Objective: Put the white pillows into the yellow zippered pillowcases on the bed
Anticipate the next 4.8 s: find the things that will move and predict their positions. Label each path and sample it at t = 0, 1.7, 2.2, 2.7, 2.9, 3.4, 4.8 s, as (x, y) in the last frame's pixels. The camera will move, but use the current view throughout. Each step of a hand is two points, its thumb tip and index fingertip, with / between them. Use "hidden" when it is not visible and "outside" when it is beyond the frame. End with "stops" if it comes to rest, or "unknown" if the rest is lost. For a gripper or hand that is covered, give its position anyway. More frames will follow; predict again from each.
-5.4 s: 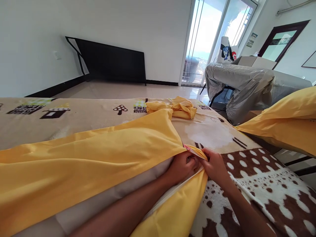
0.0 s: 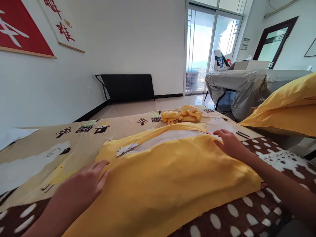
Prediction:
yellow pillowcase with rabbit print: (165, 178) (165, 164) (154, 168) (156, 175) (159, 172) (157, 173) (149, 181)
white pillow: (165, 137) (165, 144) (155, 142) (178, 137) (169, 141) (162, 144) (172, 140)
left hand: (113, 165)/(115, 161) (126, 152)/(127, 155) (118, 153)/(117, 156) (111, 161)/(111, 166) (106, 160)/(107, 165) (108, 162)/(107, 167) (101, 164)/(106, 163)
right hand: (215, 140)/(213, 136) (201, 137)/(197, 135) (184, 140)/(179, 133) (144, 157)/(150, 156) (123, 165)/(124, 169) (112, 166)/(118, 167) (142, 147)/(144, 151)

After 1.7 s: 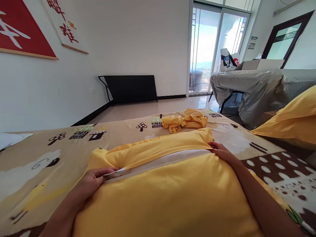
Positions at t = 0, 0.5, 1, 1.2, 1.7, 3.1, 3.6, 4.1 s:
yellow pillowcase with rabbit print: (165, 188) (150, 202) (152, 212) (156, 208) (154, 206) (143, 220) (156, 199) (172, 186)
white pillow: (165, 159) (152, 164) (181, 158) (170, 162) (161, 164) (174, 162) (148, 165) (207, 152)
left hand: (117, 173)/(119, 174) (104, 178)/(106, 178) (94, 190)/(95, 194) (88, 189)/(89, 195) (92, 189)/(90, 197) (82, 192)/(90, 189) (88, 188)/(95, 188) (159, 166)/(169, 163)
right hand: (209, 151)/(205, 147) (190, 163)/(184, 153) (136, 188)/(145, 183) (106, 201)/(108, 204) (97, 194)/(105, 192) (135, 169)/(138, 173) (174, 157)/(172, 160) (177, 156)/(174, 160)

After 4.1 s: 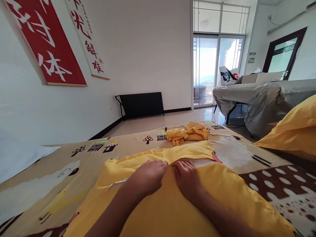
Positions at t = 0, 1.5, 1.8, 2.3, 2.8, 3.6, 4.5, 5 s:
yellow pillowcase with rabbit print: (170, 194) (171, 183) (170, 183) (167, 182) (167, 186) (170, 186) stops
white pillow: (202, 163) (187, 168) (181, 169) (193, 163) (193, 166) hidden hidden hidden
left hand: (159, 173)/(168, 172) (183, 164)/(177, 170) (183, 159)/(175, 166) (183, 162)/(175, 168) (183, 161)/(176, 168) stops
right hand: (176, 167)/(174, 170) (204, 157)/(203, 162) (191, 175)/(190, 177) (177, 178)/(179, 184) (177, 178)/(175, 181) (194, 163)/(195, 167) (218, 156)/(221, 159) (218, 160)/(218, 162)

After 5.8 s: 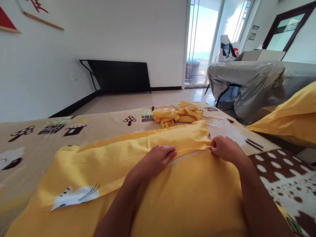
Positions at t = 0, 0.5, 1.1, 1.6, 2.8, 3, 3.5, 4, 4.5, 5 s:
yellow pillowcase with rabbit print: (156, 184) (155, 185) (157, 185) (160, 183) (154, 227) outside (147, 220) (143, 215) (148, 197) (145, 198)
left hand: (177, 152)/(168, 160) (177, 152)/(169, 161) (177, 152)/(170, 162) (180, 157)/(171, 162) (36, 192)/(35, 195) (7, 181)/(1, 189) (78, 202)/(77, 206) (128, 142)/(132, 140) (148, 149)/(145, 150) (98, 156)/(100, 154)
right hand: (216, 147)/(215, 149) (214, 147)/(212, 146) (195, 151)/(192, 152) (207, 149)/(206, 149) (213, 143)/(213, 145) (217, 133)/(217, 135) (206, 152)/(203, 144) (144, 139)/(144, 134) (146, 155)/(150, 149) (183, 134)/(183, 135)

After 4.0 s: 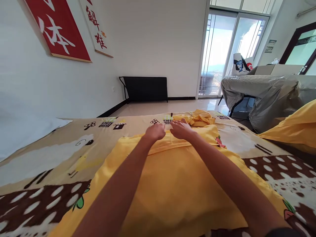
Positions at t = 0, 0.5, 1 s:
left hand: (163, 131)/(164, 130) (171, 140)/(169, 142) (139, 141)/(138, 142)
right hand: (173, 129)/(172, 127) (169, 145)/(172, 142) (198, 134)/(197, 135)

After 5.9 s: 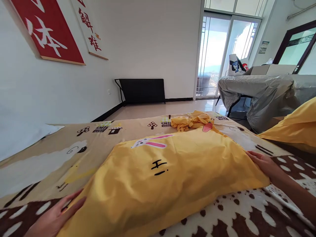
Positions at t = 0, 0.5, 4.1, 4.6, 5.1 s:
yellow pillowcase with rabbit print: (173, 175) (179, 174) (172, 158) (181, 161) (181, 161)

